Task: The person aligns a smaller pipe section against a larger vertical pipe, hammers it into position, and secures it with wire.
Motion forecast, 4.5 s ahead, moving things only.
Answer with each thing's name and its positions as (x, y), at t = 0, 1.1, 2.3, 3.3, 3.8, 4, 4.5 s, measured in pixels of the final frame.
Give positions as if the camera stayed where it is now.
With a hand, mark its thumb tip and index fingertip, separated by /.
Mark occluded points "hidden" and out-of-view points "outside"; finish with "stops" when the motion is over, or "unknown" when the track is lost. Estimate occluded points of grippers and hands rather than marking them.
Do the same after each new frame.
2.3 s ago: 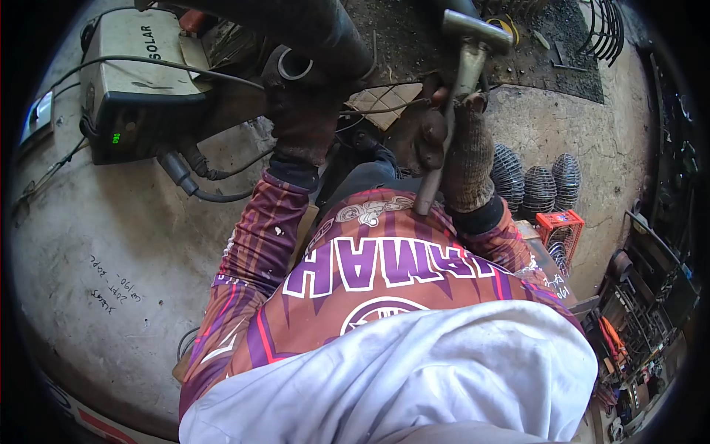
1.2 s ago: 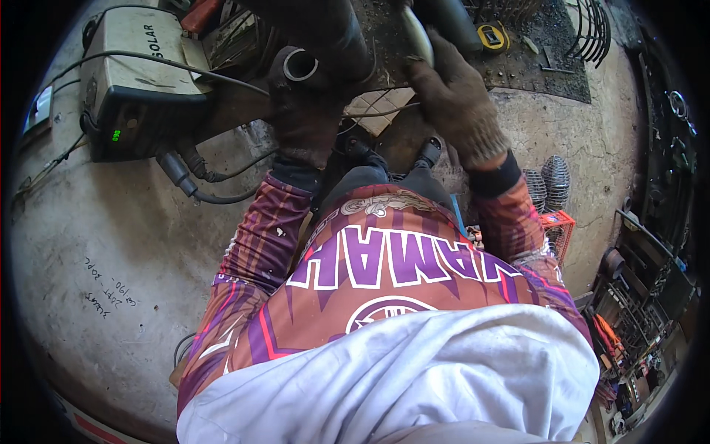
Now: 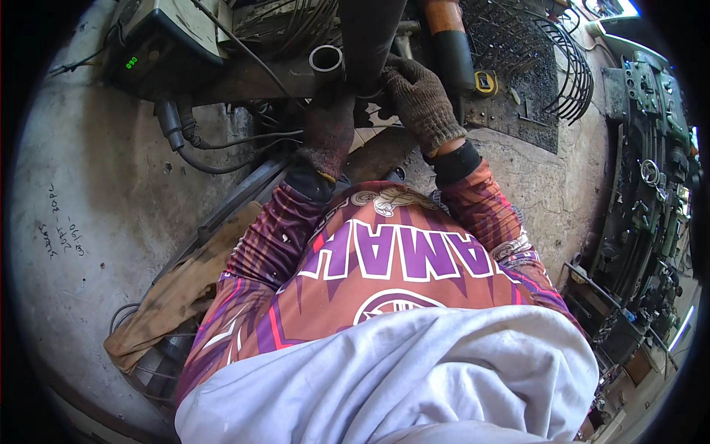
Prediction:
U-shaped metal wire: (368, 97) (377, 121) (422, 96) (438, 142) (435, 135) (435, 135) (353, 126)
left hand: (353, 92)/(350, 80) (355, 113)/(375, 111) (386, 83)/(422, 110) (429, 111)/(435, 92) (422, 99)/(430, 90) (420, 104)/(430, 93) (340, 123)/(344, 106)
right hand: (384, 72)/(381, 66) (419, 94)/(404, 80) (473, 101)/(451, 82) (500, 106)/(484, 75) (483, 106)/(460, 87) (478, 101)/(457, 84) (403, 97)/(396, 80)

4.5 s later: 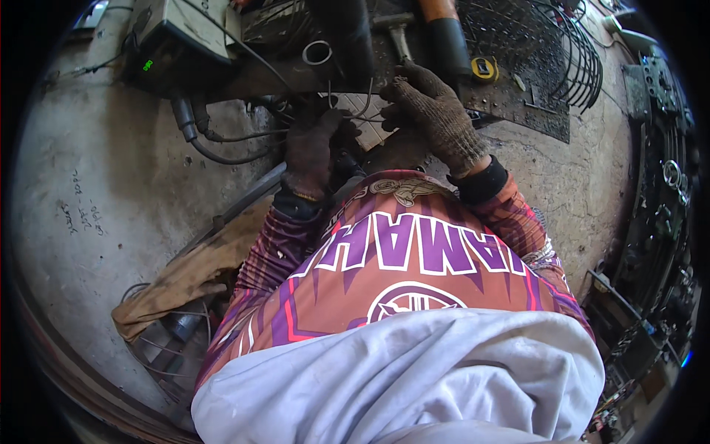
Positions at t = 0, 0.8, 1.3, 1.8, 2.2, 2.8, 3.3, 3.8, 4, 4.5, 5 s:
metal hammer: (403, 52) (403, 52) (403, 52) (403, 52) (403, 52) (403, 52) (403, 52) (406, 55) (410, 56) (464, 99) (419, 116)
U-shaped metal wire: (353, 117) (360, 96) (368, 85) (366, 86) (366, 86) (366, 84) (367, 87) (376, 85) (377, 83) (376, 84) (383, 83)
left hand: (340, 113)/(344, 98) (347, 97)/(352, 87) (351, 83)/(351, 76) (351, 84)/(321, 56) (353, 84)/(327, 49) (358, 83)/(331, 49) (356, 83)/(327, 48) (351, 78)/(328, 48) (356, 80)/(332, 48) (351, 81)/(333, 49) (343, 81)/(332, 56)
right hand: (396, 85)/(394, 70) (380, 76)/(377, 76) (383, 63)/(383, 61) (381, 56)/(375, 60) (381, 57)/(375, 62) (378, 60)/(375, 60) (375, 67)/(378, 60) (409, 79)/(421, 61) (411, 77)/(423, 58) (455, 145)/(464, 106) (448, 130)/(429, 95)

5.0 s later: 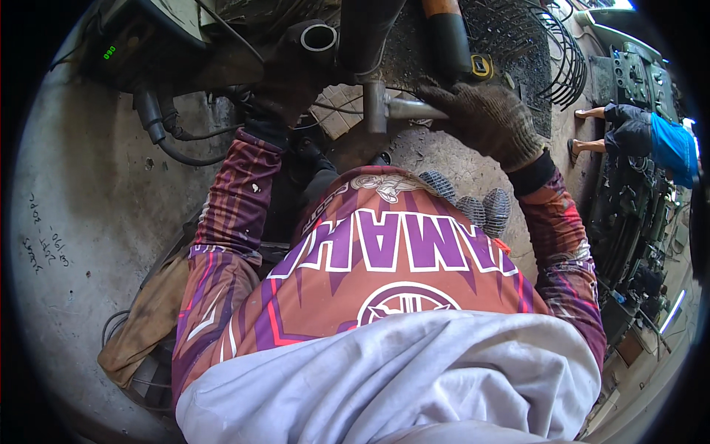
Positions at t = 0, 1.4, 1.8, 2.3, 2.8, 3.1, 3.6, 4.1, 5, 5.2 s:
metal hammer: (413, 110) (419, 98) (418, 95) (434, 121) (428, 142) stops
U-shaped metal wire: (367, 72) (370, 70) (366, 72) (361, 76) (356, 80) (349, 80) (346, 72) (349, 69) (364, 67) (364, 66)
left hand: (324, 68)/(314, 42) (334, 64)/(326, 37) (323, 68)/(320, 40) (333, 94)/(318, 76) (337, 82)/(339, 86) (336, 78)/(339, 82) (332, 76)/(336, 79) (331, 80)/(335, 81) (355, 69)/(357, 67) (351, 68)/(350, 68)
right hand: (441, 125)/(425, 89) (446, 115)/(430, 81) (445, 110)/(432, 72) (444, 146)/(447, 107) (431, 165)/(437, 132) (429, 163)/(432, 134) (431, 166)/(431, 135) (434, 166)/(435, 137) unknown

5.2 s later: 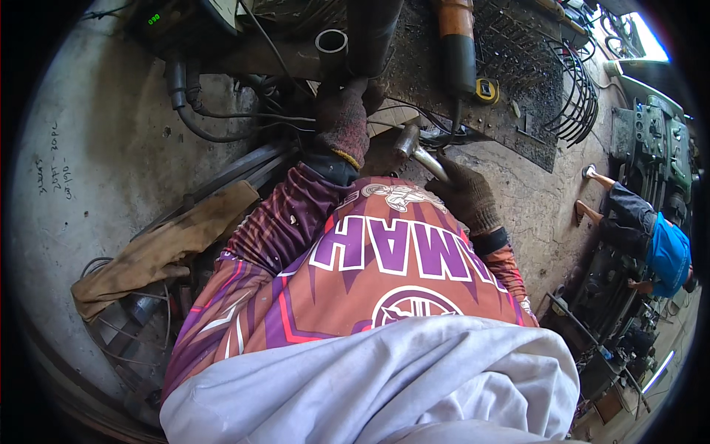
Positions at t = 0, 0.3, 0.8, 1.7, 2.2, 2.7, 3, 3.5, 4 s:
metal hammer: (429, 162) (431, 161) (435, 158) (426, 149) (424, 119) (426, 121) (427, 129) (424, 111) (435, 126)
left hand: (362, 76)/(363, 77) (362, 78)/(361, 76) (364, 78)/(365, 74) (361, 78)/(367, 73) (366, 85)/(365, 76) (367, 104)/(367, 78) (370, 110)/(369, 75) (366, 85)/(365, 71) (363, 81)/(363, 68)
right hand: (430, 185)/(438, 158) (430, 186)/(440, 158) (434, 185)/(444, 156) (438, 172)/(439, 137) (448, 128)/(436, 96) (451, 133)/(440, 98) (451, 139)/(441, 105) (446, 125)/(434, 90) (434, 154)/(440, 124)

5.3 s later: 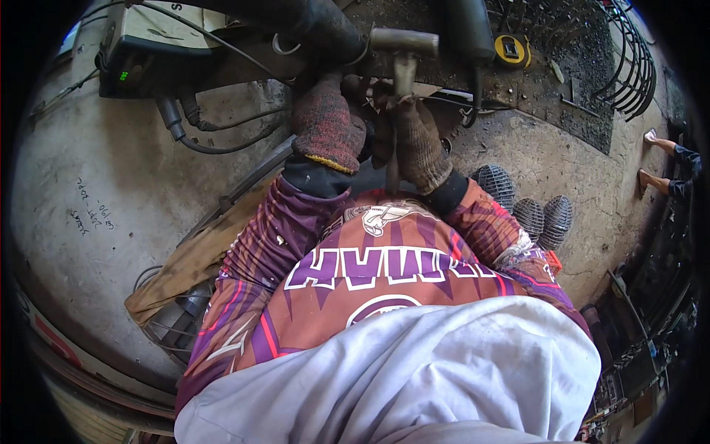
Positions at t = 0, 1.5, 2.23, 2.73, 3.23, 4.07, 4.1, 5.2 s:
metal hammer: (403, 82) (430, 82) (419, 81) (436, 72) (428, 67) (410, 88) stops
U-shaped metal wire: (357, 60) (359, 55) (360, 55) (361, 54) (364, 53) (377, 60) (378, 60) (352, 89)
left hand: (339, 62)/(336, 53) (343, 78)/(349, 65) (345, 84)/(346, 69) (345, 80)/(350, 63) (346, 75)/(343, 54) (373, 85)/(359, 56) (374, 87)/(359, 55) (346, 64)/(361, 58)
right hand: (413, 95)/(383, 101) (429, 95)/(400, 99) (417, 91)/(394, 101) (437, 86)/(404, 94) (416, 83)/(407, 82) (381, 29)/(385, 22) (383, 27)/(386, 22) (494, 42)/(443, 37)

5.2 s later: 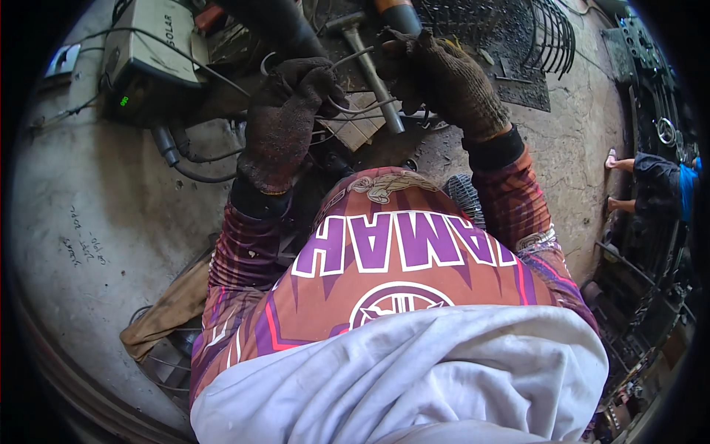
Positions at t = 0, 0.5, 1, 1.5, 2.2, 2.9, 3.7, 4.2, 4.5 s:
U-shaped metal wire: (330, 94) (388, 62) (441, 23) (436, 25) (439, 22) outside outside hidden hidden
left hand: (324, 73)/(334, 69) (401, 42)/(404, 44) (370, 18)/(402, 30) (405, 74)/(408, 60) (385, 61)/(408, 55) (376, 104)/(381, 90) (314, 136)/(318, 128) (315, 131)/(318, 127) (310, 114)/(312, 111)
right hand: (426, 39)/(391, 48) (432, 81)/(411, 75) (469, 68)/(446, 61) (479, 65)/(447, 66) (465, 76)/(446, 62) outside outside unknown

